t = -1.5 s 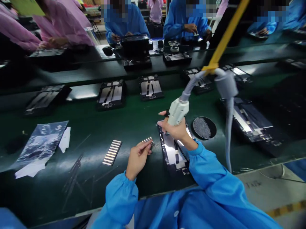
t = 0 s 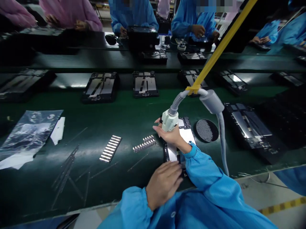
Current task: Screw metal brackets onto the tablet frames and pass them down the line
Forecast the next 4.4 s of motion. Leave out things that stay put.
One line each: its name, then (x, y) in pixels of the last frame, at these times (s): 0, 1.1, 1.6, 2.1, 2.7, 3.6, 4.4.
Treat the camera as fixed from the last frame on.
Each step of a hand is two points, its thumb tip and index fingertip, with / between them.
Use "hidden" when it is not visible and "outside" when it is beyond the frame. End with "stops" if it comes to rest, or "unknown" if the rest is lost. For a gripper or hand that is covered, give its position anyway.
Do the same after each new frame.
white electric screwdriver: (169, 121) (194, 130) (204, 122) (240, 112) (226, 114) (227, 115) (202, 116)
black tablet frame: (179, 146) (165, 81) stops
black tablet frame: (145, 83) (149, 78) (123, 70) (166, 134) (178, 140) (176, 144) (176, 144)
strip of small metal brackets: (144, 144) (144, 144) (144, 144) (144, 144) (144, 144) (146, 142) (136, 144)
left hand: (181, 180)/(185, 170) (146, 99)/(150, 96) (123, 79)/(119, 78) (150, 158)/(162, 147) (193, 163)/(202, 155) (151, 151)/(144, 149) (160, 135)/(160, 136)
right hand: (153, 127)/(155, 124) (184, 133)/(186, 129) (196, 126)/(199, 124) (219, 112)/(221, 112) (209, 115)/(210, 113) (208, 116)/(210, 113) (177, 124)/(177, 114)

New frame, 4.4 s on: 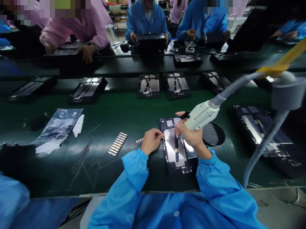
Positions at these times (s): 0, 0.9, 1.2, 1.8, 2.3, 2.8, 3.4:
white electric screwdriver: (201, 116) (169, 120) (167, 123) (243, 119) (230, 119) (191, 111) (172, 112)
strip of small metal brackets: (140, 142) (146, 138) (148, 137) (150, 137) (149, 137) (150, 140) (139, 136)
left hand: (163, 135)/(163, 136) (161, 136)/(161, 137) (147, 133)/(147, 131) (150, 136)/(147, 132) (151, 138)/(148, 136) (158, 138)/(157, 138) (150, 142)/(151, 141)
right hand: (175, 123)/(177, 114) (152, 128)/(155, 124) (151, 129)/(154, 125) (217, 118)/(221, 115) (211, 118)/(214, 117) (172, 118)/(175, 111) (154, 119)/(157, 113)

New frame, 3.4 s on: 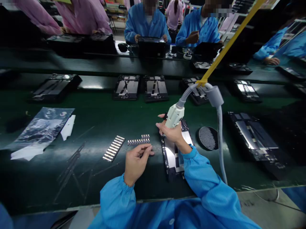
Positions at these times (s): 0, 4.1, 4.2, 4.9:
white electric screwdriver: (175, 116) (225, 131) (251, 132) (232, 129)
black tablet frame: (156, 88) hidden hidden (190, 145)
right hand: (157, 123)/(159, 117) (212, 136)/(212, 133) (225, 130)/(224, 129) (213, 128)/(215, 126)

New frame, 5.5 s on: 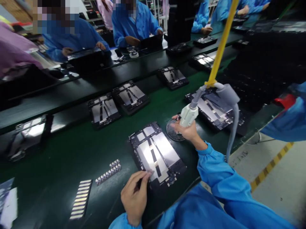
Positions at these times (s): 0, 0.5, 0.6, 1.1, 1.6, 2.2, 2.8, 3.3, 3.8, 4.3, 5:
white electric screwdriver: (188, 116) (177, 123) (166, 126) (134, 136) (133, 141) (197, 110) (186, 112) (194, 110) (129, 130) (129, 131) (161, 127)
strip of small metal brackets: (109, 172) (109, 172) (109, 172) (109, 172) (109, 172) (116, 164) (112, 170) (110, 173) stops
left hand: (147, 173)/(147, 172) (139, 155)/(140, 156) (139, 153)/(139, 154) (138, 152)/(137, 150) (130, 155)/(132, 153) (117, 166)/(113, 164) (115, 171)/(116, 169) (125, 176)/(127, 171) (120, 181)/(119, 172) (113, 183)/(115, 175) (178, 201)/(175, 180)
right hand: (172, 124)/(175, 118) (147, 140)/(149, 128) (137, 145)/(139, 132) (114, 156)/(117, 145) (115, 160)/(119, 153) (167, 124)/(171, 118) (169, 120)/(172, 116) (165, 122)/(168, 114) (112, 150)/(114, 141) (113, 151)/(114, 143) (140, 151)/(139, 143)

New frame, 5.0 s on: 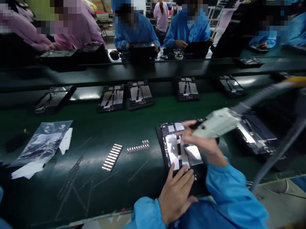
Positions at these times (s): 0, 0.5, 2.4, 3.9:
white electric screwdriver: (215, 124) hidden (243, 120) (218, 123)
black tablet frame: (182, 149) (174, 145) hidden hidden
black tablet frame: (140, 94) (140, 94) (173, 149) (182, 151)
left hand: (197, 197)/(198, 178) (169, 172)/(172, 158) (160, 169)/(170, 159) (169, 139)/(165, 141)
right hand: (187, 137)/(185, 131) (237, 181)/(231, 189) (218, 120)/(221, 118) (188, 129)/(189, 120)

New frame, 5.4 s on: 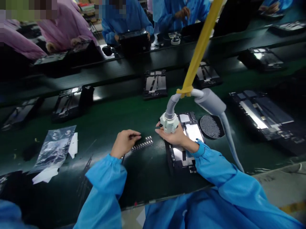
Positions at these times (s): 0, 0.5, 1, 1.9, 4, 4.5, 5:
white electric screwdriver: (169, 123) (157, 121) (238, 106) (207, 107) (232, 137) (196, 133) (197, 132)
black tablet frame: (184, 145) (184, 145) (184, 145) (184, 145) hidden (83, 96) (76, 97)
strip of small metal brackets: (142, 143) (150, 142) (147, 145) (142, 147) stops
left hand: (143, 137)/(142, 135) (153, 141)/(147, 139) (152, 145)/(149, 143) (164, 153)/(162, 154) unknown
right hand: (155, 131)/(158, 129) (153, 130)/(160, 129) (214, 110)/(216, 106) (179, 119)/(180, 111) (217, 160)/(197, 138) (184, 151)/(174, 138) (185, 148)/(176, 138)

